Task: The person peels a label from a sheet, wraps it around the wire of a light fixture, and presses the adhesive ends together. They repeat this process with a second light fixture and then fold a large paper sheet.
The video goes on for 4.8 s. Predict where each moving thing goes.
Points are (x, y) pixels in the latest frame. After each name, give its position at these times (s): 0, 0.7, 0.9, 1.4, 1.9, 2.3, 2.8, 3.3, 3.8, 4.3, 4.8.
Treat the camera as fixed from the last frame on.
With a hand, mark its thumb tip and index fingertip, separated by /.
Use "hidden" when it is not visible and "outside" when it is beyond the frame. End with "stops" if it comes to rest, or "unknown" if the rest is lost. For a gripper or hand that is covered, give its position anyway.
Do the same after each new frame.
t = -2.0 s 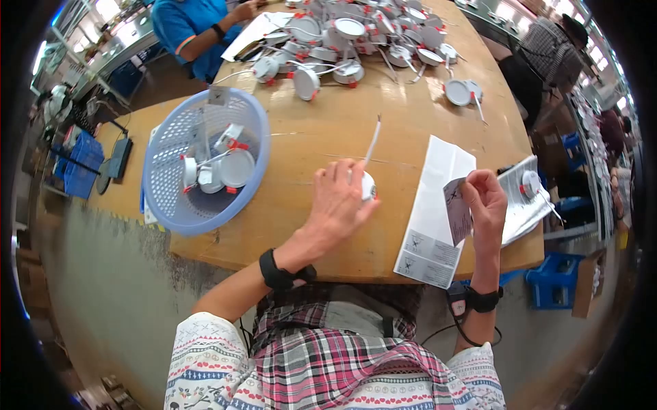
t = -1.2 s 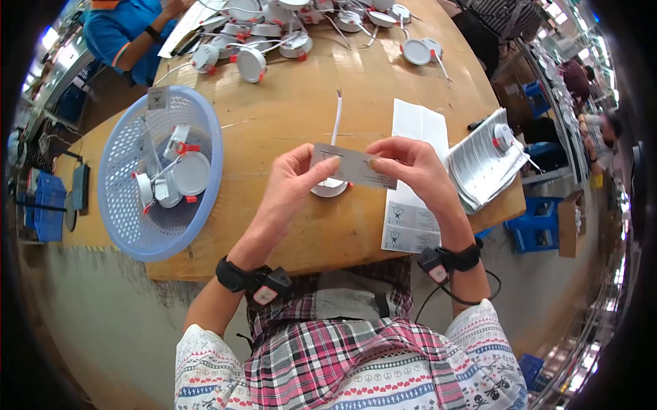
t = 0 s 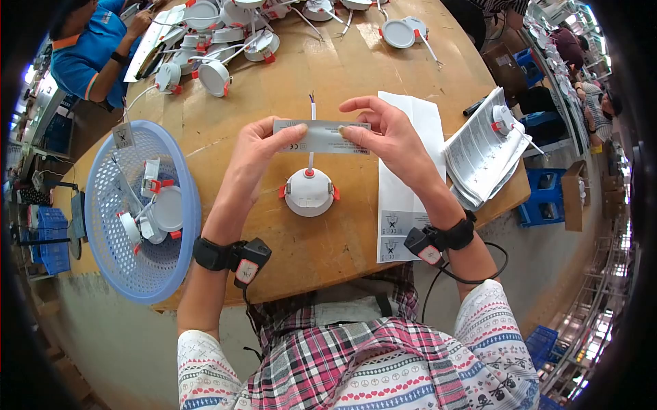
round white light fixture with wire: (309, 192) (309, 192) (309, 192) (309, 192) (309, 192) (310, 187) (313, 190) (320, 176) (322, 177) (329, 195) (323, 203)
silver printed label: (321, 136) (319, 128) (318, 128) (316, 128) (317, 129) (318, 129) (319, 131) (326, 111) (324, 111) (327, 128) (312, 144)
left hand: (299, 129)/(300, 130) (297, 118)/(301, 121) (296, 117)/(300, 121) (295, 117)/(301, 121) (295, 117)/(301, 121) (295, 119)/(305, 119) (302, 119)/(313, 119) (325, 181)/(303, 143) (325, 180)/(302, 139) (304, 156)/(297, 139) (320, 123)/(339, 116)
right hand: (347, 131)/(344, 113) (342, 124)/(346, 103) (341, 123)/(345, 102) (339, 123)/(345, 102) (340, 124)/(348, 101) (340, 124)/(349, 102) (318, 123)/(325, 123) (337, 109)/(350, 113) (334, 122)/(349, 111) (341, 113)/(350, 107) (331, 130)/(335, 125)

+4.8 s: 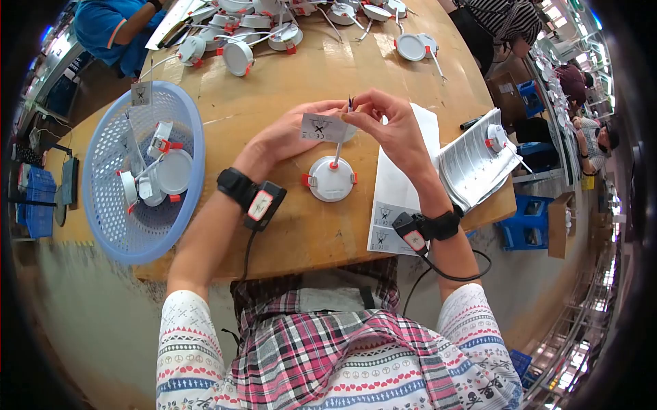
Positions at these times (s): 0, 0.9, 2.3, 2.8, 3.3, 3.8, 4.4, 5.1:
silver printed label: (324, 128) (334, 122) stops
left hand: (334, 111)/(350, 109) (322, 110)/(325, 110) (322, 105)/(325, 113) (321, 105)/(326, 110) (326, 106)/(328, 110) stops
right hand: (345, 116)/(349, 113) (351, 120)/(357, 112) (355, 118)/(361, 111) (353, 118)/(360, 110) (355, 117)/(363, 111) (354, 117)/(362, 110) (343, 122)/(347, 117) (343, 125)/(347, 118)

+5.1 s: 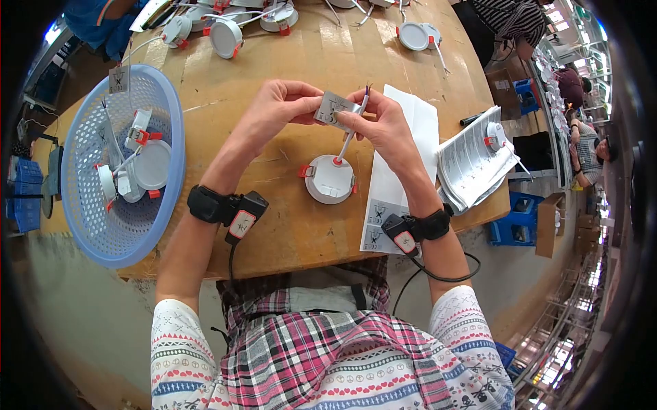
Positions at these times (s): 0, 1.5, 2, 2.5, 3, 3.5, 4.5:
silver printed label: (336, 111) (335, 107) (335, 108) (338, 108) (334, 108) (322, 121) (320, 122)
right hand: (340, 116)/(344, 108) (357, 101)/(354, 101) (349, 109)/(350, 100) (359, 103)/(355, 102) (348, 116)/(346, 107) (337, 127)/(349, 95) (339, 127)/(349, 97)

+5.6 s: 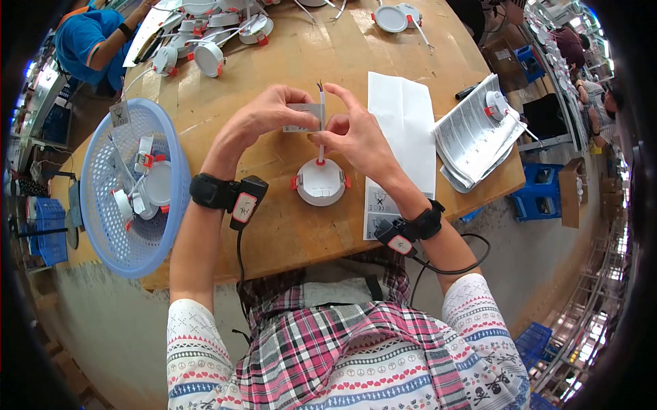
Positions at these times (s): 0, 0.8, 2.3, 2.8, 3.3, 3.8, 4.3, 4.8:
round white light fixture with wire: (320, 181) (318, 172) (278, 187) (285, 184) (285, 187) (305, 161) stops
silver printed label: (303, 117) (314, 107) (334, 128) (341, 126) (334, 121) (305, 98) (310, 99) (311, 100)
left hand: (315, 124)/(313, 118) (293, 114)/(285, 106) (235, 180)/(306, 155) (241, 158)/(313, 155) (252, 173)/(310, 158) (318, 178)/(303, 138) (301, 112)/(287, 110) (288, 91)/(298, 99)
right hand: (318, 140)/(329, 91) (328, 112)/(329, 108) (335, 103)/(321, 111) (337, 115)/(329, 117) (345, 107)/(331, 100) (325, 107)/(325, 112) stops

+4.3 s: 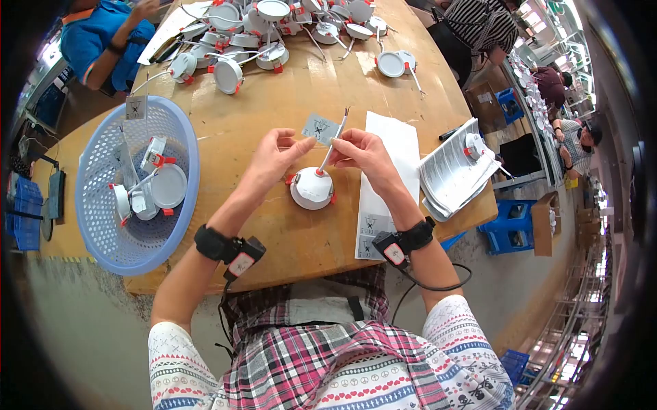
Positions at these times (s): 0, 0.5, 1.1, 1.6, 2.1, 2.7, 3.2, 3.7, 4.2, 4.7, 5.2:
round white light fixture with wire: (312, 189) (312, 189) (320, 177) (288, 243) (290, 190) (310, 166) (321, 174) (328, 177) (343, 156) (350, 164) (399, 130)
silver printed label: (320, 129) (321, 131) (315, 117) (324, 149) (343, 117) (349, 102) (351, 106) (355, 108) (358, 97) (379, 112) (434, 101)
left hand: (314, 139)/(296, 136) (303, 120)/(308, 128) (333, 203)/(326, 156) (255, 248)/(318, 206) (278, 147)/(319, 143) (286, 129)/(338, 120) (289, 142)/(341, 132) (299, 142)/(346, 135) (356, 159)/(352, 121) (364, 177)/(353, 126) (375, 221)/(387, 183)
right hand: (336, 139)/(332, 147) (337, 140)/(332, 146) (357, 128)/(350, 135) (379, 122)/(338, 144) (403, 105)/(358, 127) (409, 102)/(371, 122) (398, 95)/(359, 116) (398, 94)/(359, 115) (393, 113)/(377, 118) (374, 138)/(366, 145) (430, 115)/(419, 117)

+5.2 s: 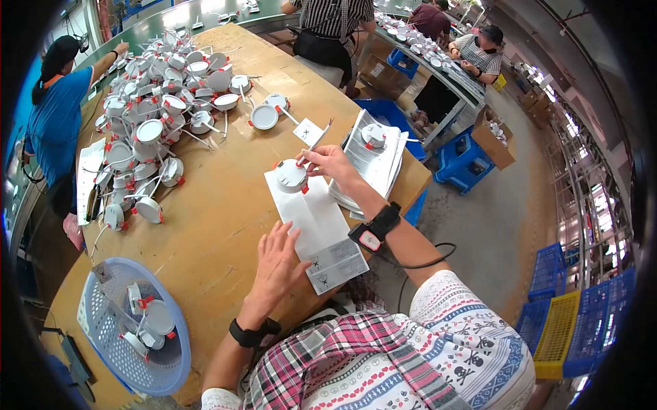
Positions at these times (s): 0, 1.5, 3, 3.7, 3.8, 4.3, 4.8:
round white light fixture with wire: (292, 175) (314, 143) (289, 179) (289, 276) (287, 276) (283, 271) (303, 141)
silver printed label: (308, 132) (336, 119) (278, 126) (252, 221) (252, 222) (254, 214) (320, 107)
round white light fixture with wire: (264, 117) (255, 125) (232, 239) (220, 234) (220, 234) (220, 234) (234, 241)
left hand: (306, 264)/(298, 233) (266, 272)/(256, 245) (231, 241)/(224, 226) (223, 234)/(237, 240) (226, 235)/(238, 243) (220, 233)/(230, 239) (245, 257)/(230, 223)
right hand: (306, 152)/(298, 159) (259, 129)/(265, 128) (289, 142)/(287, 158) (266, 240)/(273, 253) (265, 241)/(272, 254) (264, 231)/(270, 245) (311, 119)/(307, 128)

